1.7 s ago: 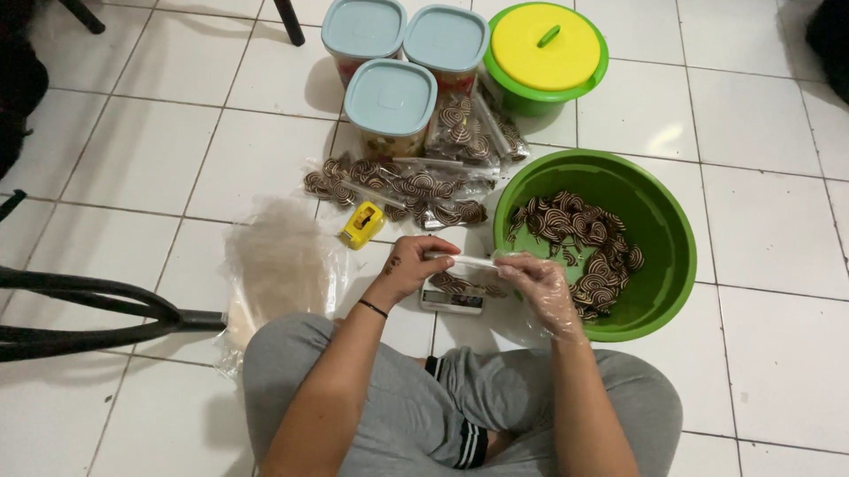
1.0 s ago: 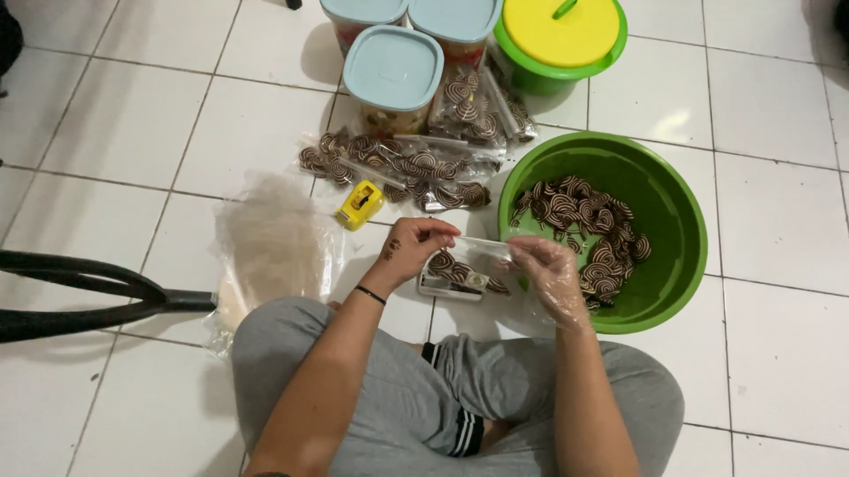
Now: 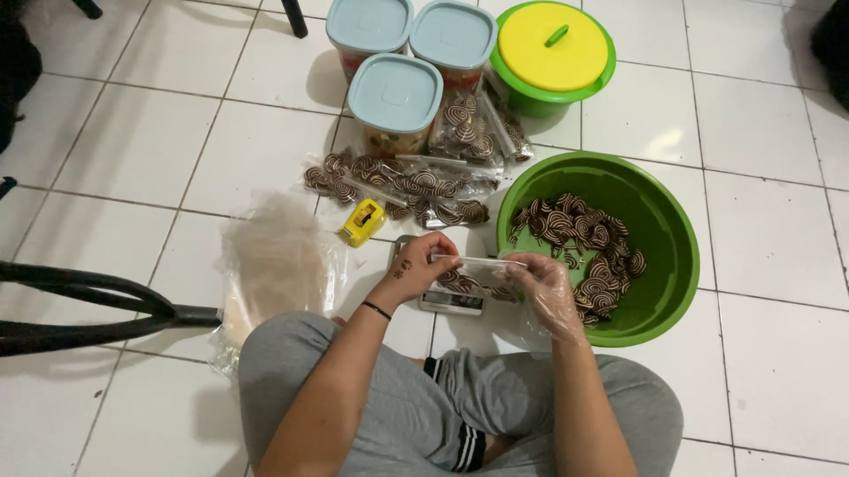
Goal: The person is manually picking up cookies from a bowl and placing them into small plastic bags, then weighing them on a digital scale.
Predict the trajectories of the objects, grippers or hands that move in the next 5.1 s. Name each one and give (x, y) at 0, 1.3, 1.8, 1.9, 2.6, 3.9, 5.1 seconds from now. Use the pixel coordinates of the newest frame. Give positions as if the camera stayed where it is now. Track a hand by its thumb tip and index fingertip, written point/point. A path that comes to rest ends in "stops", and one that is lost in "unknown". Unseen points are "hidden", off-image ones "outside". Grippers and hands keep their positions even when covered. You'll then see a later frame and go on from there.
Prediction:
small clear bag of cookies: (474, 280) (472, 297) (460, 298) (454, 298) (409, 307) (354, 270) (354, 270)
left hand: (456, 261)/(459, 256) (464, 285)/(470, 275) (454, 281)/(458, 277) (447, 277)/(449, 272) (357, 236)/(351, 230) (345, 234)/(343, 240) (339, 240)/(335, 243)
right hand: (502, 269)/(501, 261) (481, 292)/(481, 284) (476, 295)/(475, 289) (470, 292)/(470, 287) (429, 308)/(423, 299) (356, 253)/(352, 252) (359, 255)/(357, 253)

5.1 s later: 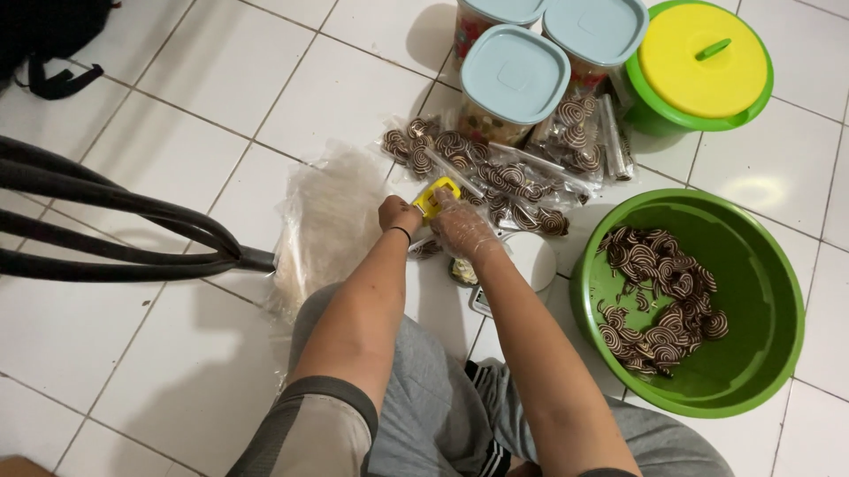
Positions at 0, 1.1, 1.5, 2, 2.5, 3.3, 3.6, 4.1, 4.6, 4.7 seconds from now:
small clear bag of cookies: (426, 246) (501, 250) (563, 293) (564, 295) (561, 294) (567, 314) (560, 317) (549, 322) (546, 329) (546, 329)
left hand: (411, 211)/(405, 212) (480, 200)/(482, 194) (562, 273)/(564, 270) (570, 292)/(575, 291) (570, 290)/(565, 297) (570, 306)/(568, 296) (563, 298)/(564, 299) (558, 309)/(559, 313) stops
right hand: (440, 237)/(436, 234) (515, 257)/(514, 248) (575, 294)/(577, 290) (581, 301)/(594, 290) (582, 310)/(594, 305) (593, 316)/(613, 314) (594, 318)/(592, 302) (565, 325)/(561, 322) (562, 329)/(557, 334) (561, 329)/(555, 334)

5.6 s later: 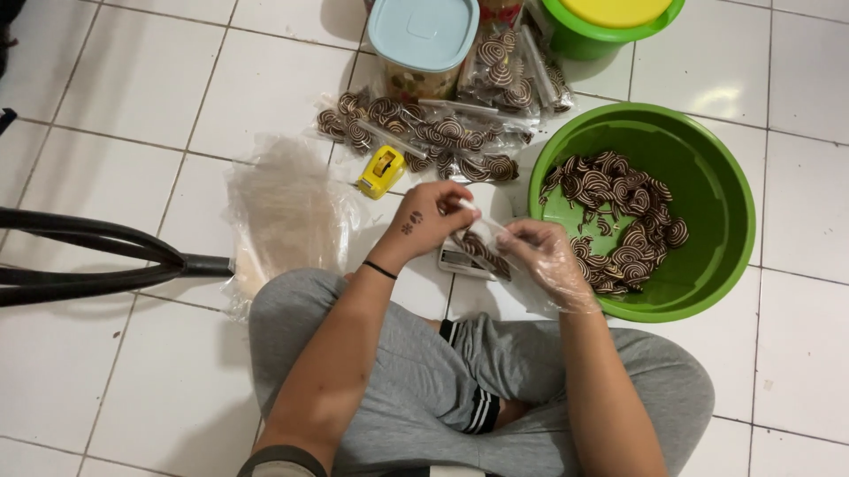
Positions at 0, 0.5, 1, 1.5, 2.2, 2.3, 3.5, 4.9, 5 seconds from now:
small clear bag of cookies: (483, 242) (484, 241) (489, 206) (497, 53) (487, 50) (488, 49) hidden hidden hidden
empty clear plastic bag: hidden hidden hidden hidden hidden hidden (285, 238) (288, 236) (311, 243)
left hand: (474, 217)/(472, 205) (484, 220)/(476, 188) (458, 194)/(458, 179) (454, 184)/(445, 151) (451, 183)/(446, 159) (449, 183)/(444, 162) (268, 287)/(261, 276) (241, 247)/(247, 239) (256, 242)/(263, 236)
right hand: (495, 242)/(494, 240) (494, 241)/(496, 242) (499, 201)/(503, 195) (495, 48)/(501, 64) (470, 68)/(479, 74) (472, 81)/(473, 76) (316, 251)/(314, 245) (303, 226)/(316, 179) (324, 228)/(353, 167)

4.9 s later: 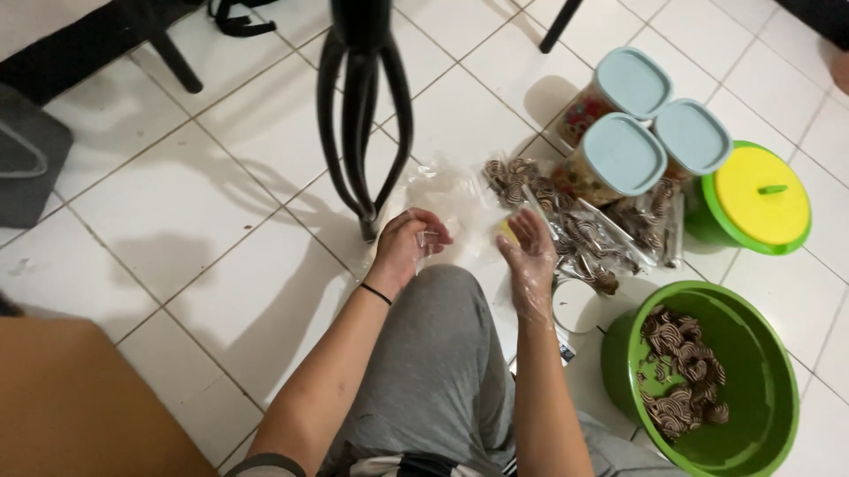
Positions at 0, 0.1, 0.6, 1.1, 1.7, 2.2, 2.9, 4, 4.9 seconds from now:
empty clear plastic bag: (464, 238) (485, 256) (567, 325) (613, 367) (592, 374) (604, 392) (595, 386) (668, 319) (663, 297)
left hand: (422, 223)/(433, 220) (441, 228)/(453, 228) (544, 276)/(555, 284) (599, 315)/(595, 320) (576, 328)/(571, 314) (603, 344)/(582, 309) (609, 359)/(599, 367) (665, 347)/(649, 340) (695, 331)/(671, 333)
right hand: (493, 241)/(522, 213) (513, 253)/(557, 222) (605, 332)/(611, 315) (652, 395)/(651, 391) (631, 390)/(633, 396) (639, 390)/(637, 403) (604, 378)/(607, 396) (667, 339)/(665, 324) (640, 294)/(630, 298)

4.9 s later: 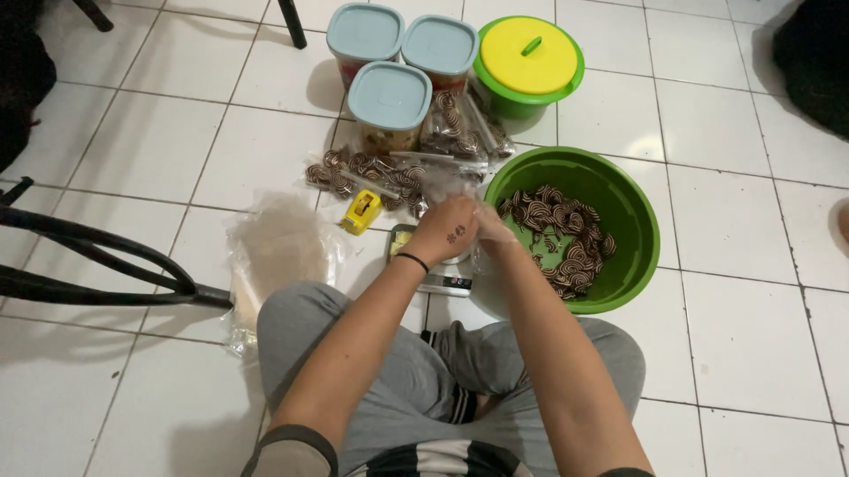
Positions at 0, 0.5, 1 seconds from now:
empty clear plastic bag: (458, 196) (455, 216) (461, 260)
left hand: (474, 211)/(466, 224) (475, 242)/(466, 250) (440, 225)/(441, 225)
right hand: (454, 203)/(455, 211) (454, 220)/(449, 207) (458, 218)/(436, 225)

